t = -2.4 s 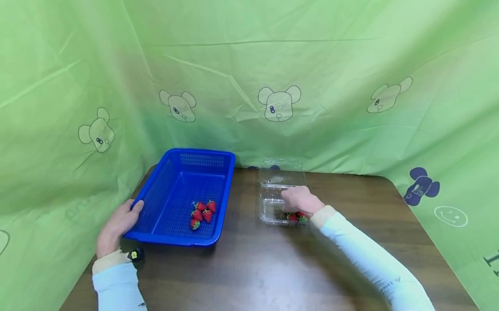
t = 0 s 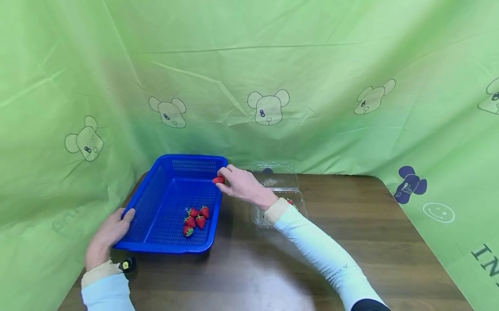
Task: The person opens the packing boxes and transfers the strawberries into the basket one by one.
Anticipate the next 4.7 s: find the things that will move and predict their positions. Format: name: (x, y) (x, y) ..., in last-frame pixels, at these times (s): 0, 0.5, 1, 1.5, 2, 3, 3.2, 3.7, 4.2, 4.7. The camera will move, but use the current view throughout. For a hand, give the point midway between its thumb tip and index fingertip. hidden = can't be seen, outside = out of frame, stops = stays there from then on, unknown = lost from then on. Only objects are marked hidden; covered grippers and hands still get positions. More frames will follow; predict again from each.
red strawberry: (218, 181) (190, 196) (172, 218) (170, 231) (176, 234) stops
right hand: (222, 183) (194, 198) (175, 223) (173, 235) (177, 234) (226, 187) (241, 183) (271, 191) (291, 205) (293, 206)

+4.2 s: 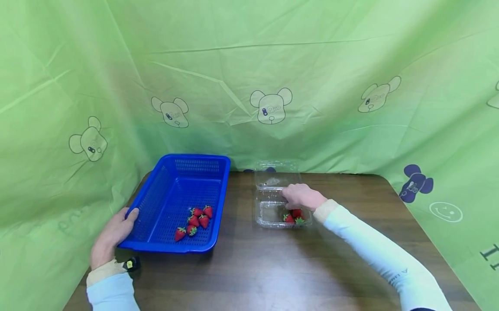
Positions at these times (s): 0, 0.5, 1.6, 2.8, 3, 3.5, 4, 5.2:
red strawberry: hidden hidden hidden (207, 180) (201, 184) (195, 194) (197, 203) (201, 204)
right hand: (294, 205) (297, 206) (294, 200) (209, 184) (204, 188) (200, 200) (200, 204) (203, 187)

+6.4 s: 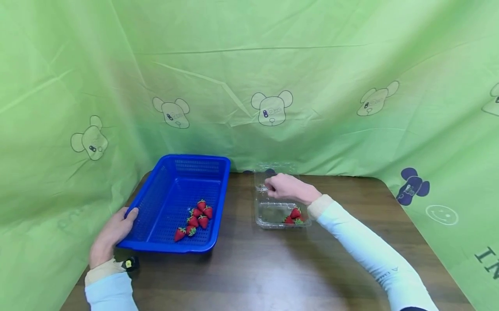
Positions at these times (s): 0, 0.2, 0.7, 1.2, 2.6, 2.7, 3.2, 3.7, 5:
red strawberry: (288, 220) (288, 220) (288, 219) (286, 217) (221, 184) (214, 187) (189, 204) (178, 215) (171, 224)
right hand: (276, 195) (284, 210) (289, 222) (290, 223) (222, 188) (214, 191) (188, 209) (178, 221) (200, 195)

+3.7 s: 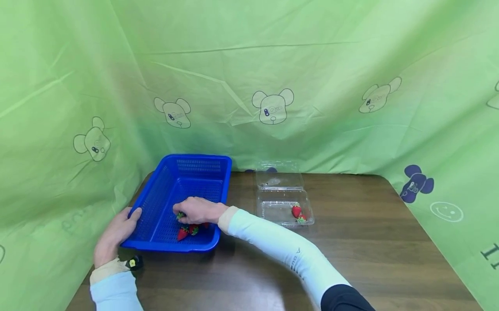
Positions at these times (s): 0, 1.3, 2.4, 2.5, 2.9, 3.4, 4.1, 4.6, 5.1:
red strawberry: (180, 215) (173, 223) stops
red strawberry: (296, 210) (296, 210) (296, 210) (296, 210) (295, 210) (293, 210) (270, 192) (229, 183) (198, 195)
right hand: (180, 221) (201, 194) (279, 197) (283, 200) (294, 211) (299, 209) (272, 194) (229, 188) (197, 197)

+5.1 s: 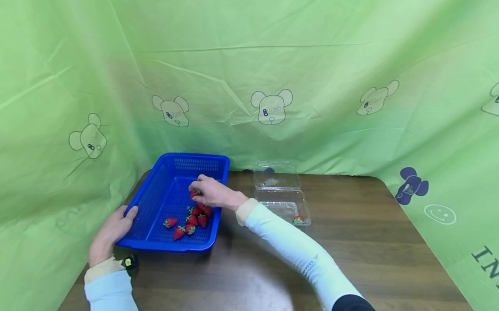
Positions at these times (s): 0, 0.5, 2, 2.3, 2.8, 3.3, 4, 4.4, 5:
red strawberry: (195, 194) (185, 211) (181, 219) stops
right hand: (194, 197) (184, 214) (221, 193) (245, 184) (282, 193) (298, 212) (301, 219) (298, 219) (297, 217)

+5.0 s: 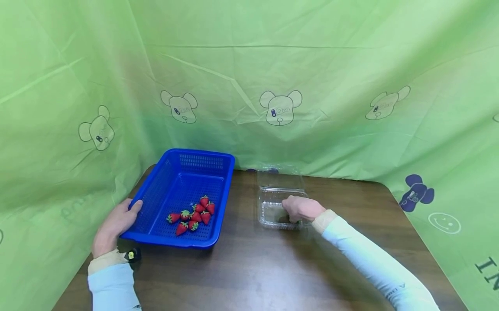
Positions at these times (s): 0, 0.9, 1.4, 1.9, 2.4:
red strawberry: (296, 217) (242, 181) (208, 185) (191, 196) (189, 204)
right hand: (301, 219) (243, 186) (207, 190) (191, 202) (189, 208)

